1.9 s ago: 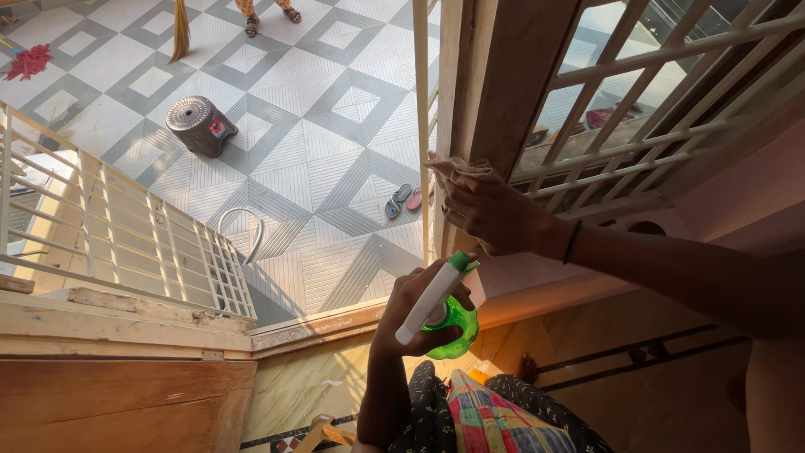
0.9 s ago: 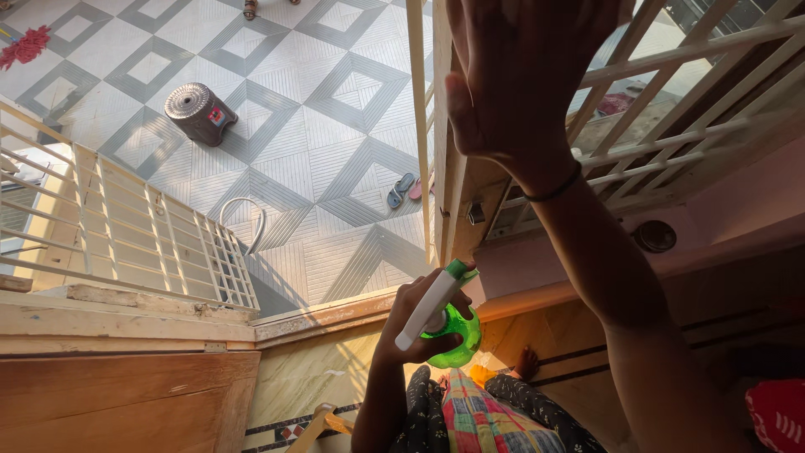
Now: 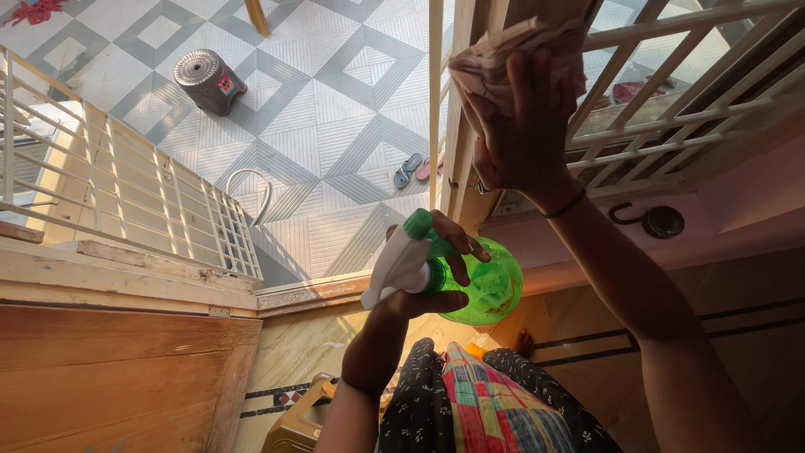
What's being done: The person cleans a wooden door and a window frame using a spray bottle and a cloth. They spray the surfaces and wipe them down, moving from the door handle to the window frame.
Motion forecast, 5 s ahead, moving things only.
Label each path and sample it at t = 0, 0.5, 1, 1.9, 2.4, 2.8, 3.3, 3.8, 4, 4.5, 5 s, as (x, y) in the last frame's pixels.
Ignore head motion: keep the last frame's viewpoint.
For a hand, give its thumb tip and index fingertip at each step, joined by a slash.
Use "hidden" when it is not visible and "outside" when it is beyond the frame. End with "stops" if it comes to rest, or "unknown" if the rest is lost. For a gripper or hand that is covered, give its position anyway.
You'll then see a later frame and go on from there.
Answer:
green spray bottle: (453, 274) (473, 235) (474, 232) (461, 255) (459, 242) (450, 263) (435, 265) (417, 264) (419, 275) (420, 307) (495, 284)
beige cleaning cloth: (509, 65) (516, 40) (524, 7) hidden hidden (488, 136) (493, 118) (500, 95) (503, 85) (490, 225) (618, 254)
left hand: (463, 300)/(457, 243) (489, 270)/(488, 175) (489, 274)/(485, 189) (480, 294)/(484, 218) (481, 280)/(479, 208) (457, 298)/(466, 230) (450, 297)/(456, 225) (430, 294)/(431, 221) (428, 305)/(435, 228) (421, 327)/(418, 255) (496, 302)/(493, 231)

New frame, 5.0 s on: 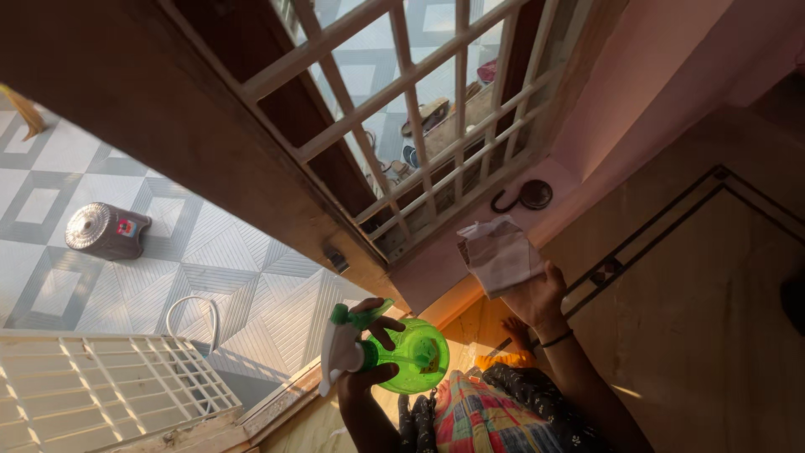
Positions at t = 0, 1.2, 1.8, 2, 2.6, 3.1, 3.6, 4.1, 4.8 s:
green spray bottle: (390, 354) (564, 203) (572, 176) (579, 176) (523, 258) (486, 302) (408, 382) (345, 442) (323, 438)
beige cleaning cloth: (501, 255) outside outside (584, 11) (540, 158) (526, 170) (465, 209) (407, 246) (398, 247)
left hand: (396, 372)/(369, 302) (580, 220)/(558, 158) (592, 187)/(556, 145) (596, 182)/(560, 151) (544, 268)/(500, 218) (507, 309)/(466, 258) (429, 382)/(387, 324) (365, 446)/(329, 384) (346, 444)/(323, 377)
right hand: (547, 265)/(510, 243) outside outside (541, 67)/(558, 22) (545, 192)/(535, 165) (527, 185)/(525, 161) (447, 235)/(465, 203) (391, 284)/(399, 249) (418, 283)/(411, 227)

